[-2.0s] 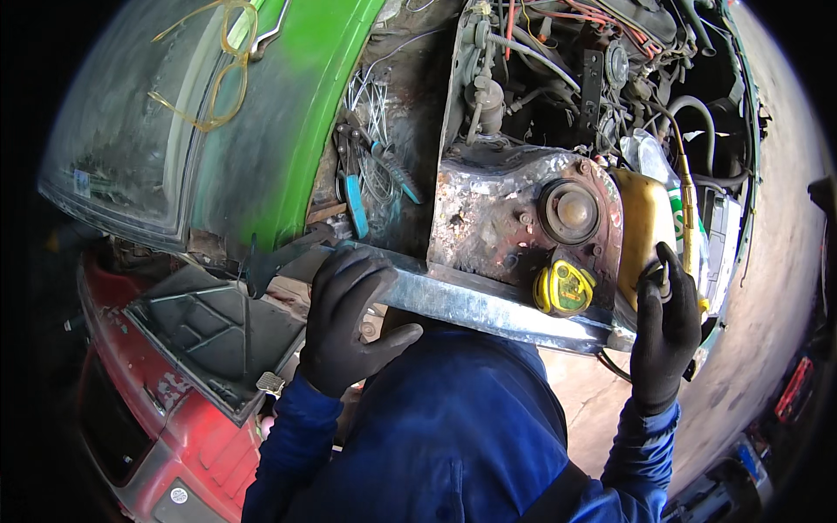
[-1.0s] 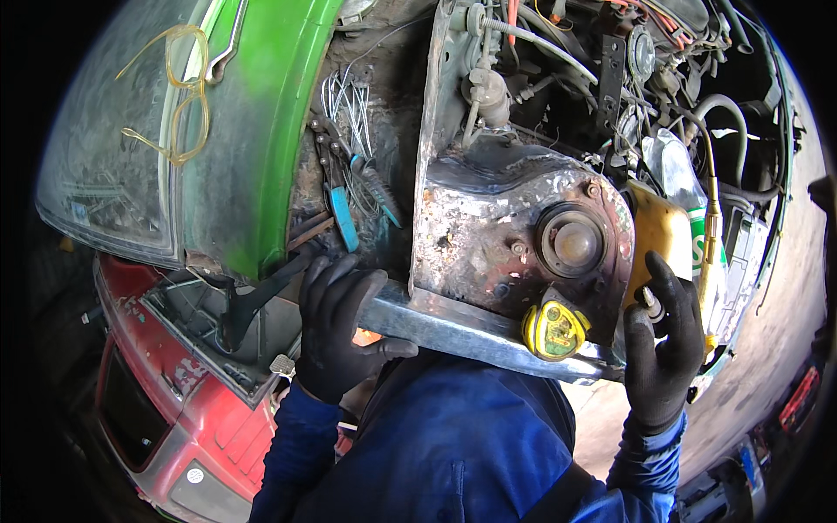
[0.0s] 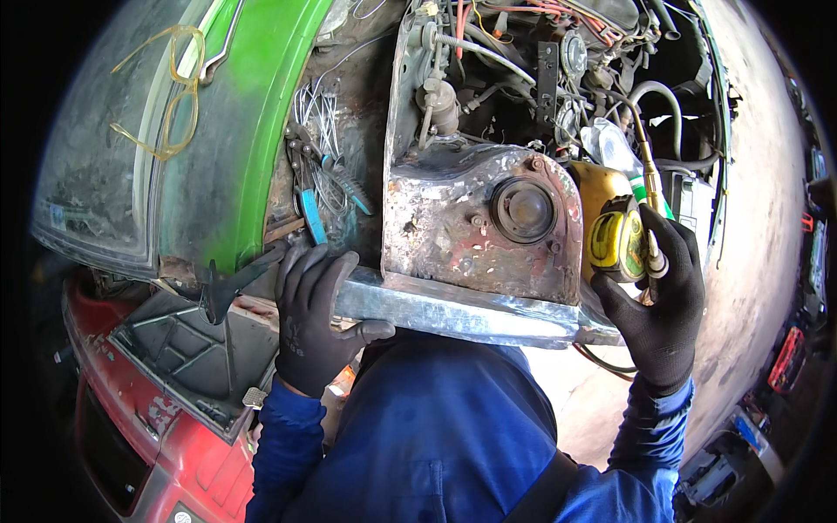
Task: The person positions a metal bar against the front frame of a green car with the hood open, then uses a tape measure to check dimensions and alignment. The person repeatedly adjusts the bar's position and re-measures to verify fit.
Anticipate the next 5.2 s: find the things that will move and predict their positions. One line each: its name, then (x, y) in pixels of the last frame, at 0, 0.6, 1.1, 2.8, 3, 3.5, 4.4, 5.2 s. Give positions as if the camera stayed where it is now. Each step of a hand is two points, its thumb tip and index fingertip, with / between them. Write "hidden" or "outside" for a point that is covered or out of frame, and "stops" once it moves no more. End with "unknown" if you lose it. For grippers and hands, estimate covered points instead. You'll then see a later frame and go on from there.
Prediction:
long galvanized metal bar: (403, 305) (396, 303) (399, 297) (402, 313) (404, 306) (407, 306) (422, 313) (411, 311)
yellow tape measure: (617, 243) (562, 280) (361, 100) (233, 58) stops
slim silver marking pen: (654, 254) (576, 288) (363, 81) hidden hidden hidden hidden hidden
left hand: (396, 335)/(347, 257) (396, 331)/(348, 257) (398, 317)/(355, 251) (382, 338)/(342, 270) (380, 333)/(342, 269) (379, 335)/(347, 272) (383, 350)/(341, 276) (364, 325)/(336, 267)
right hand: (599, 281)/(645, 212) (559, 310)/(578, 243) (392, 141)/(371, 43) (475, 137)/(442, 101) (596, 259)/(581, 211) (588, 316)/(584, 286) (580, 308)/(591, 287) (581, 303)/(582, 286)

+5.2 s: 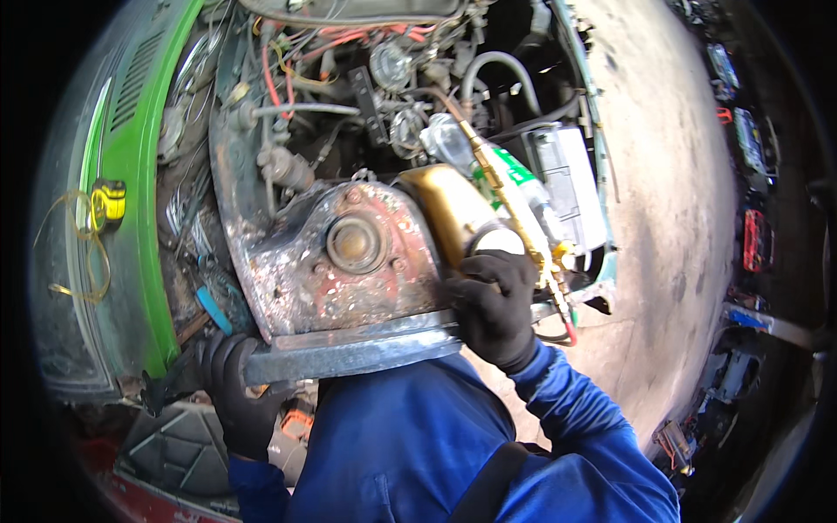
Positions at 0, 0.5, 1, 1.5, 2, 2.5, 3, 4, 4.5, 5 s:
long galvanized metal bar: (307, 360) (310, 348) (306, 351) (300, 332) (296, 330) (294, 331) (303, 344) (314, 358) (318, 352) (291, 355)
left hand: (288, 383)/(244, 342) (276, 365)/(238, 325) (279, 353)/(245, 321) (285, 353)/(254, 319) (295, 348)/(262, 316) (299, 349)/(267, 316) (300, 362)/(262, 325) (300, 399)/(264, 388) (321, 369)/(333, 350) (336, 362)/(341, 343)
right hand: (463, 296)/(448, 283) (447, 282)/(447, 266) (437, 346)/(437, 331) (414, 354)/(402, 346) (425, 317)/(410, 322) (428, 319)/(417, 330) (420, 335)/(408, 336) (422, 350)/(410, 366) (415, 350)/(409, 362) (423, 342)/(415, 354)

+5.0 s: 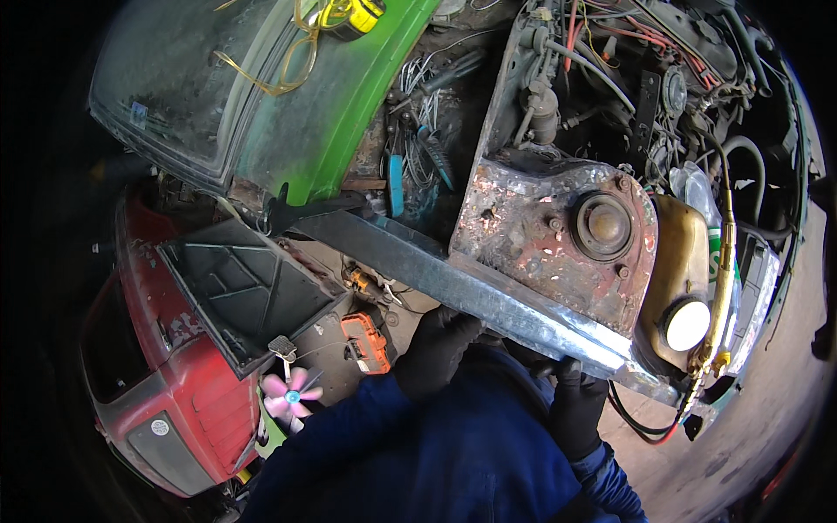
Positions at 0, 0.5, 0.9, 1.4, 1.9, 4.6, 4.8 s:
long galvanized metal bar: (438, 278) (434, 273) (395, 249) (456, 176) (474, 159) hidden hidden
metal locking pliers: hidden hidden hidden (499, 317) (499, 317) (516, 301) (491, 305)
left hand: (475, 315)/(490, 302) (488, 312)/(500, 304) (514, 301)/(528, 293) (432, 354)/(432, 349) (408, 387)/(405, 383) (523, 298)/(517, 292) (500, 307)/(499, 310)
right hand: (571, 357)/(549, 360) (581, 350)/(553, 364) (599, 342)/(573, 349) (620, 328)/(636, 314) (638, 322)/(649, 303) unknown

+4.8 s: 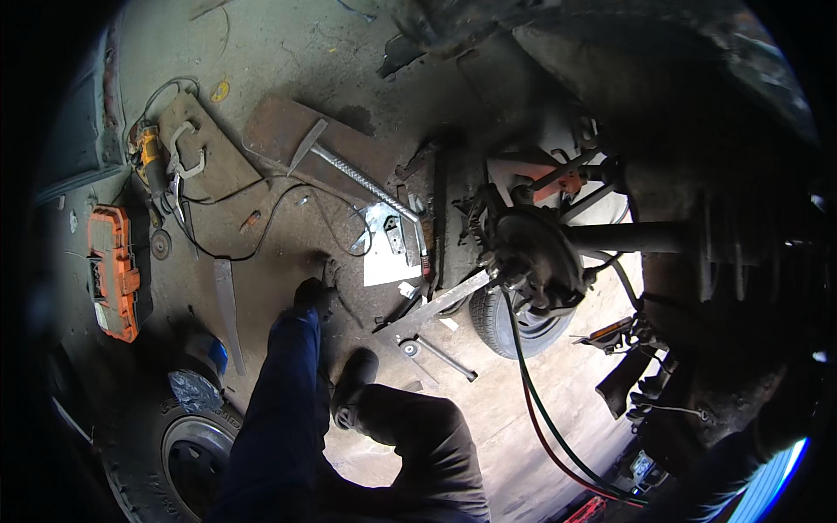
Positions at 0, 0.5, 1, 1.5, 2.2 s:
metal locking pliers: (332, 284) (303, 398) hidden hidden hidden
left hand: (335, 292)/(329, 295) (279, 374)/(273, 357) outside unknown

